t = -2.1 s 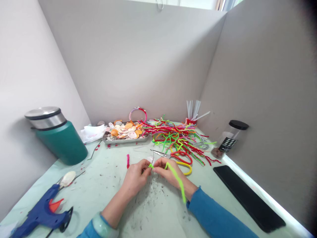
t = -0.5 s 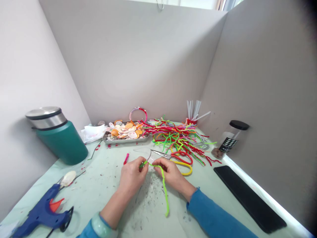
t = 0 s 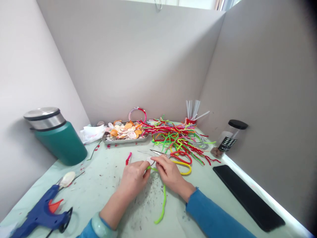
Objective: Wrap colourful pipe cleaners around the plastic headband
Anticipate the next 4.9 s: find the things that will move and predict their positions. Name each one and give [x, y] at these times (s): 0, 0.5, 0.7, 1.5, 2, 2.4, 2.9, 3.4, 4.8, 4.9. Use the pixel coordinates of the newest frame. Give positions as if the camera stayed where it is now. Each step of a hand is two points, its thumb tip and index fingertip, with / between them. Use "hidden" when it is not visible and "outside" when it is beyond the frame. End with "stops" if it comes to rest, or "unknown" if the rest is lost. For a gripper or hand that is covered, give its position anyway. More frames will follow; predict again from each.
lime green pipe cleaner: [164, 193] [162, 193] [159, 187] [159, 146] [156, 150] [171, 169] [170, 179] [166, 170] [152, 160] [152, 159]
right hand: [158, 164]/[151, 159] [159, 170]/[152, 171] [160, 172]/[149, 167] [156, 164]/[156, 165] [156, 163]/[156, 163] [155, 166]/[155, 167] [154, 167]/[154, 169] [159, 163]/[155, 154] [158, 174]/[149, 161] [155, 170]/[148, 163]

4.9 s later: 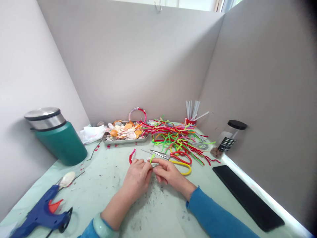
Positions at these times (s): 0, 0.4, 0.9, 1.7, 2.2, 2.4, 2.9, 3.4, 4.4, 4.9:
lime green pipe cleaner: [152, 159] [165, 147] [161, 157] [167, 169] [162, 172] [161, 177] [157, 183] [154, 160] [164, 159] [168, 163]
left hand: [150, 169]/[151, 173] [149, 167]/[149, 167] [146, 163]/[147, 166] [150, 165]/[149, 168] [147, 167]/[147, 169] [147, 167]/[147, 170] [148, 166]/[148, 171] [153, 169]/[152, 172] [149, 166]/[149, 168] [151, 165]/[150, 168]
right hand: [155, 170]/[148, 163] [156, 161]/[153, 162] [155, 163]/[154, 163] [155, 166]/[153, 167] [159, 163]/[152, 160] [160, 165]/[153, 165] [160, 171]/[149, 169] [156, 166]/[150, 161] [154, 162]/[154, 165] [155, 164]/[154, 166]

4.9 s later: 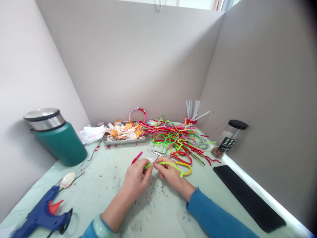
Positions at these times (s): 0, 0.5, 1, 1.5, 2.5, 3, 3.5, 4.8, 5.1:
thin headband partly wrapped in pink: [137, 157] [135, 158] [128, 158] [126, 156] [135, 153] [132, 153] [134, 153] [131, 160] [130, 160]
lime green pipe cleaner: [168, 163] [168, 161] [168, 162] [157, 162] [155, 166] [153, 162] [153, 162] [155, 155] [158, 149]
left hand: [151, 166]/[151, 168] [148, 165]/[148, 168] [146, 166]/[147, 169] [146, 167]/[147, 171] [152, 171]/[151, 175] [150, 170]/[151, 173] [152, 171]/[153, 174] [151, 169]/[152, 171] [149, 167]/[148, 171]
right hand: [155, 165]/[155, 167] [159, 159]/[158, 161] [161, 158]/[161, 152] [164, 160]/[161, 159] [157, 164]/[158, 176] [156, 166]/[151, 168] [154, 164]/[151, 166] [153, 168]/[154, 170] [154, 164]/[156, 168]

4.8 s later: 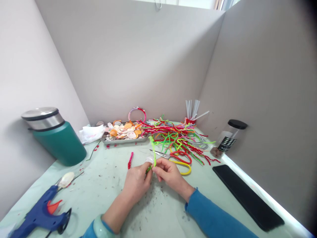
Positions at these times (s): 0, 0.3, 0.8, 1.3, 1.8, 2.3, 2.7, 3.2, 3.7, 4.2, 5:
lime green pipe cleaner: [155, 155] [158, 149] [161, 150] [166, 154] [165, 154] [162, 158] [159, 162] [157, 167] [155, 172] [155, 169] [153, 167]
left hand: [151, 169]/[152, 171] [148, 166]/[148, 171] [152, 167]/[149, 171] [148, 164]/[149, 165] [150, 168]/[153, 168] [147, 169]/[151, 168] [148, 169]/[150, 170] [153, 173]/[155, 172] [151, 173]/[154, 172] [153, 173]/[152, 174] [151, 170]/[151, 170]
right hand: [153, 168]/[153, 169] [154, 164]/[156, 167] [154, 164]/[156, 168] [158, 158]/[159, 164] [158, 158]/[158, 162] [159, 162]/[159, 149] [160, 163]/[155, 155] [158, 164]/[155, 168] [158, 163]/[158, 168] [160, 162]/[158, 165] [157, 168]/[154, 169]

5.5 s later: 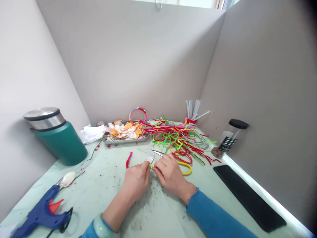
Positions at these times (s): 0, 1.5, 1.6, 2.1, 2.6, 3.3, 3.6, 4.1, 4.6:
lime green pipe cleaner: [151, 166] [149, 166] [149, 166] [148, 166] [150, 170] [153, 158] [151, 159] [155, 159] [155, 160]
left hand: [148, 167]/[149, 169] [150, 166]/[151, 167] [150, 167]/[151, 168] [150, 166]/[149, 170] [151, 169]/[151, 171] [152, 169]/[152, 172] [153, 170]/[153, 171] stops
right hand: [154, 169]/[156, 171] [155, 168]/[154, 170] [155, 168]/[154, 170] [155, 168]/[154, 171] [157, 167]/[153, 165] [161, 173]/[150, 168] [160, 174]/[149, 167] [155, 165]/[155, 166] [156, 166]/[156, 169]

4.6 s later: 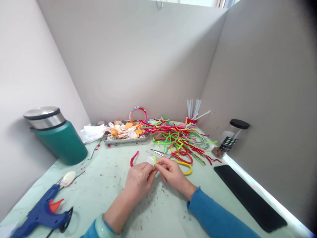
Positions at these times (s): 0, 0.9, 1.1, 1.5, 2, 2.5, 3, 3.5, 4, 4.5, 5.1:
lime green pipe cleaner: [155, 160] [155, 162] [154, 161] [156, 160] [154, 162] [156, 155] [164, 152] [164, 159] [165, 165] [164, 171] [158, 166]
right hand: [156, 166]/[156, 169] [154, 169]/[157, 172] [155, 169]/[156, 171] [154, 169]/[157, 170] [153, 172]/[156, 173] [157, 162]/[159, 171] [156, 163]/[158, 167] [156, 166]/[155, 163] [159, 168]/[153, 163] [160, 173]/[152, 169] [158, 176]/[149, 160]

